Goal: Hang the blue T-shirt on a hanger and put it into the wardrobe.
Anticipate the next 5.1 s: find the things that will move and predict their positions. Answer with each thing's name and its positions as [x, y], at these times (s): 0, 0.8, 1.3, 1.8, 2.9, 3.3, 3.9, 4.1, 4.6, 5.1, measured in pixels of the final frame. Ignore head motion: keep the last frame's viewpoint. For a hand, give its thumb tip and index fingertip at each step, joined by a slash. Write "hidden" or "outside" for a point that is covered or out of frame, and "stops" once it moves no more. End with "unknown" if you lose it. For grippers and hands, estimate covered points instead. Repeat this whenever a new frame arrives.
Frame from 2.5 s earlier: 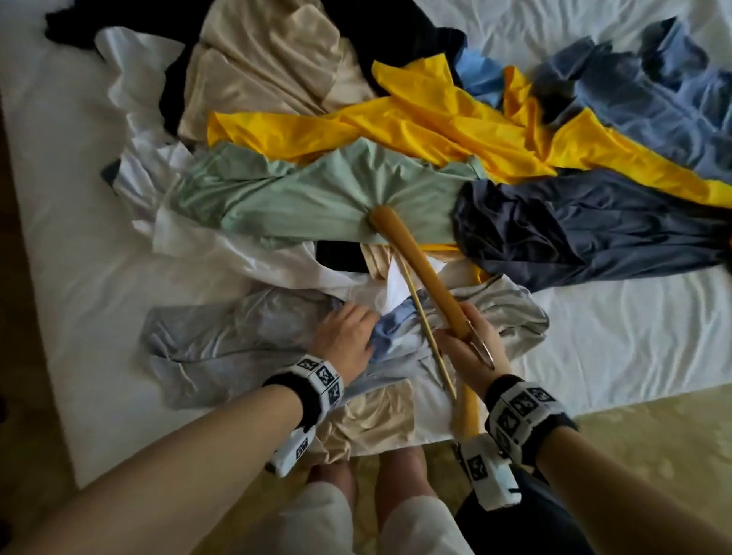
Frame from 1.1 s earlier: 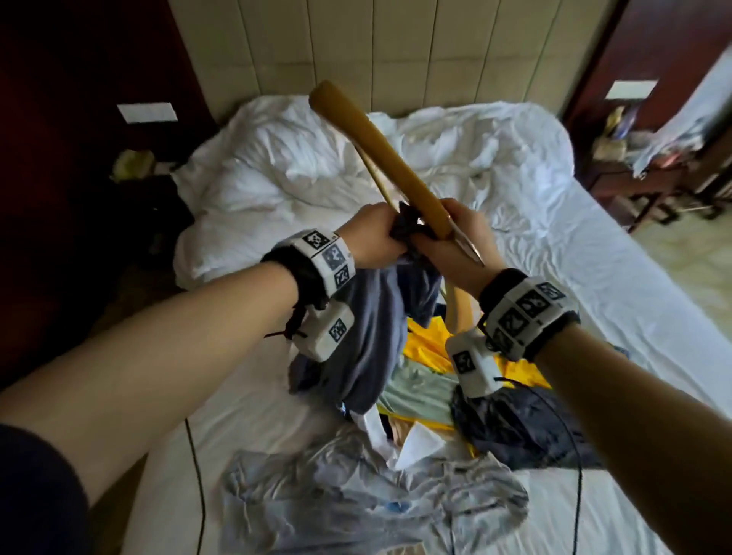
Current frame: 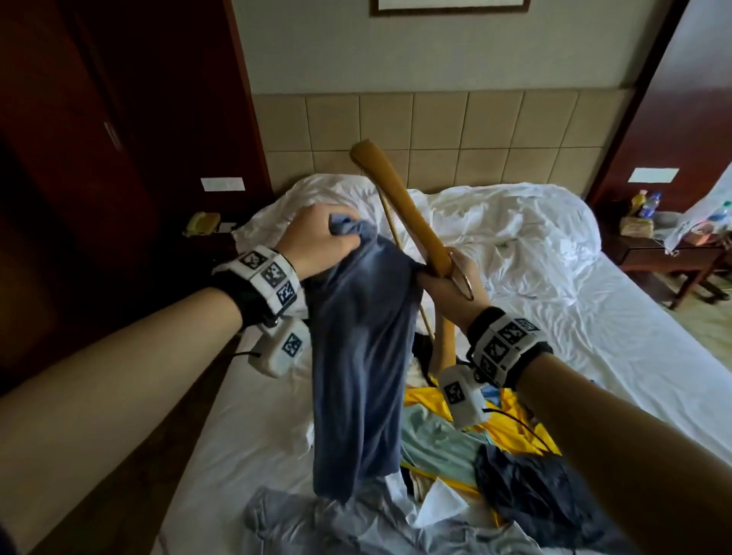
blue T-shirt: [360, 349] [400, 377] [383, 357] [394, 382] [377, 382] [385, 386] [398, 370] [403, 381] [440, 377] [426, 359]
wooden hanger: [435, 254] [447, 290] [446, 322] [469, 290] [495, 192] [438, 253] [461, 317] [468, 326] [471, 285] [464, 224]
left hand: [356, 237]/[361, 233] [412, 277]/[413, 268] [365, 257]/[346, 248] [334, 336]/[318, 328] [371, 297]/[364, 292] [363, 273]/[351, 277] [332, 276]/[330, 274] [326, 276]/[321, 274] [386, 280]/[371, 280] [417, 268]/[418, 231]
right hand: [419, 272]/[430, 271] [423, 313]/[430, 301] [436, 349]/[440, 336] [454, 307]/[465, 298] [469, 225]/[466, 212] [428, 284]/[422, 272] [459, 343]/[442, 301] [472, 353]/[448, 316] [461, 300]/[455, 293] [443, 242]/[433, 235]

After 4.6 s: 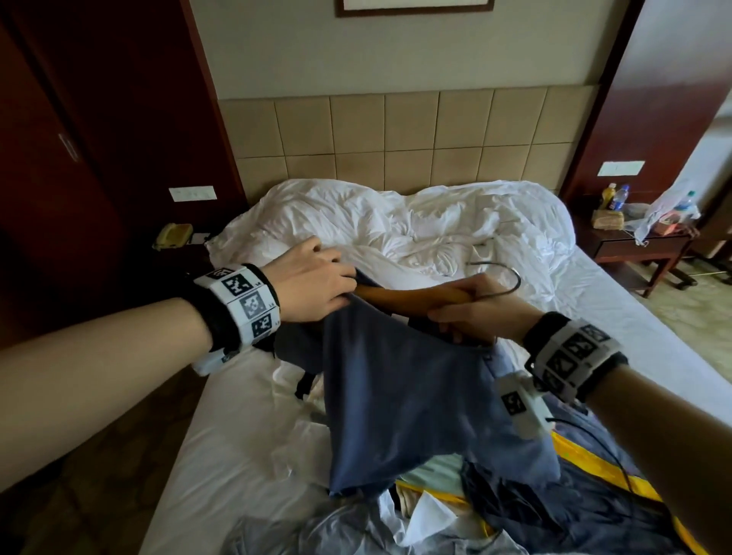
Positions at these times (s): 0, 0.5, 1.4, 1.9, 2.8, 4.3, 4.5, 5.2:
blue T-shirt: [412, 400] [394, 385] [358, 344] [344, 336] [363, 353] [389, 351] [385, 355] [177, 443]
wooden hanger: [440, 300] [427, 238] [338, 180] [305, 174] [367, 195] [399, 187] [382, 196] [16, 273]
left hand: [351, 300]/[336, 299] [380, 287]/[380, 247] [323, 214]/[312, 211] [298, 210]/[281, 206] [360, 230]/[358, 198] [254, 353]/[238, 319] [273, 272]/[230, 215] outside/[56, 295]
right hand: [430, 317]/[424, 309] [406, 258]/[397, 250] [433, 276]/[444, 263] [495, 329]/[516, 324] [374, 226]/[385, 175] [400, 217]/[410, 190] [382, 225]/[391, 198] [16, 303]/[27, 252]

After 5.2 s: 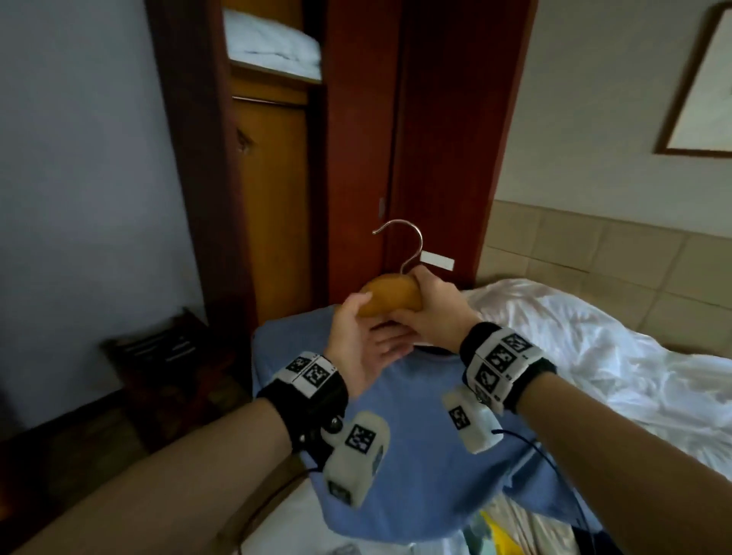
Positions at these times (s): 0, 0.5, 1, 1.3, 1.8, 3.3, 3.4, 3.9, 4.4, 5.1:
blue T-shirt: [412, 441] [190, 456] outside outside outside outside outside outside outside outside
wooden hanger: [392, 294] [71, 305] outside outside outside outside outside outside stops
left hand: [372, 294]/[398, 312] [11, 290]/[77, 310] outside outside outside outside outside outside outside outside
right hand: [385, 309]/[399, 285] [57, 351]/[99, 330] outside outside outside outside outside outside outside outside

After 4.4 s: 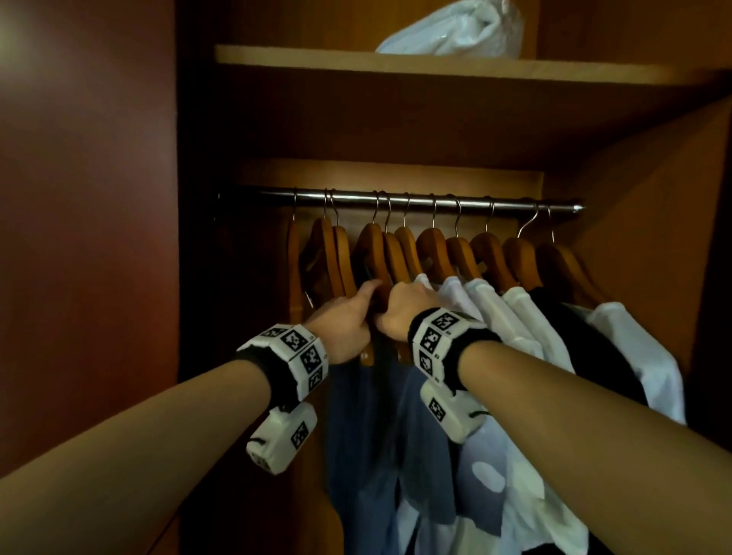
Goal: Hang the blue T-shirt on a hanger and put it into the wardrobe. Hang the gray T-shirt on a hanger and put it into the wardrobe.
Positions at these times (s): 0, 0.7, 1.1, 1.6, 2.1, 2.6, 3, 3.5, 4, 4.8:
wooden hanger: [372, 249] [402, 236] [580, 307] hidden hidden hidden hidden hidden hidden hidden
left hand: [366, 324]/[381, 276] [385, 286]/[363, 232] [537, 329]/[501, 317] unknown
right hand: [380, 312]/[395, 307] [419, 345]/[442, 318] outside unknown

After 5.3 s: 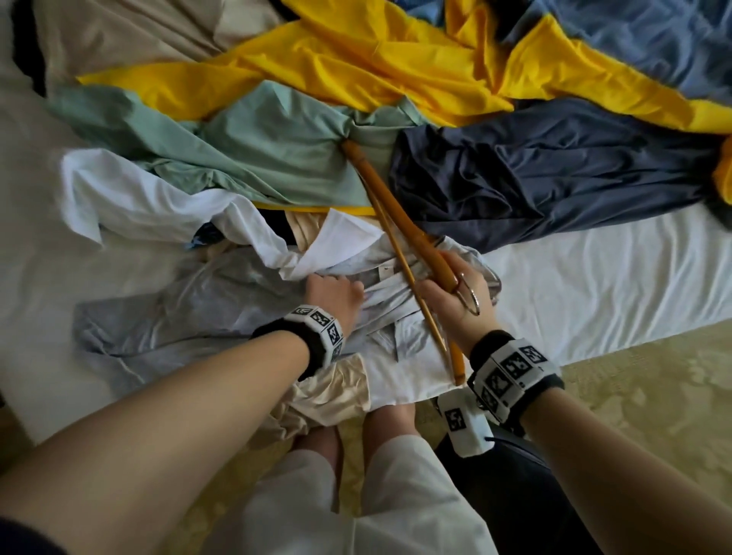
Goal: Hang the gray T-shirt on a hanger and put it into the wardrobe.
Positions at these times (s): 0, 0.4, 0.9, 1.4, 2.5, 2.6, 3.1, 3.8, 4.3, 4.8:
gray T-shirt: [274, 315] [288, 328] [68, 522] hidden hidden hidden hidden hidden hidden hidden
wooden hanger: [440, 269] [395, 280] [183, 234] hidden hidden hidden hidden hidden hidden hidden
right hand: [418, 283]/[418, 261] [374, 321]/[382, 277] [207, 345]/[177, 303] unknown

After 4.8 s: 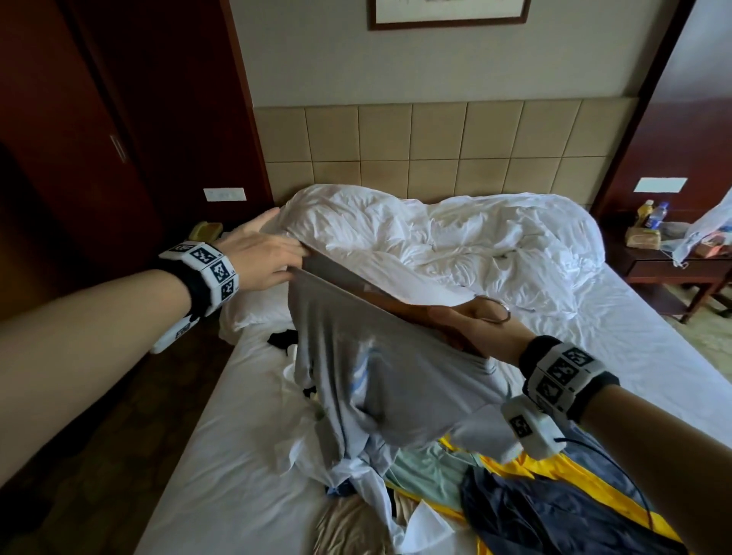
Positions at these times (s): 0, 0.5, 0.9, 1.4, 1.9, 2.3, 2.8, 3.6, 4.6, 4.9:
gray T-shirt: [389, 372] [401, 395] [391, 395] [393, 393] [386, 361] [370, 337] [356, 318] [320, 310] [364, 340] [357, 342]
wooden hanger: [452, 315] [441, 286] [422, 277] [405, 237] [389, 180] [359, 164] [307, 137] [276, 123] [363, 151] [373, 152]
left hand: [293, 276]/[292, 279] [354, 291]/[351, 293] [355, 306]/[361, 294] [395, 261]/[385, 246] [370, 215]/[359, 211] [349, 196]/[333, 199] [294, 174]/[280, 172] [264, 175]/[255, 171] [354, 186]/[339, 187] [340, 208]/[318, 187]
right hand: [430, 308]/[459, 341] [405, 271]/[429, 302] [398, 251]/[407, 288] [384, 209]/[404, 243] [384, 204]/[403, 205] [397, 211]/[404, 192] [465, 245]/[483, 242] [515, 309]/[530, 322] [371, 179]/[382, 146] [380, 180]/[383, 157]

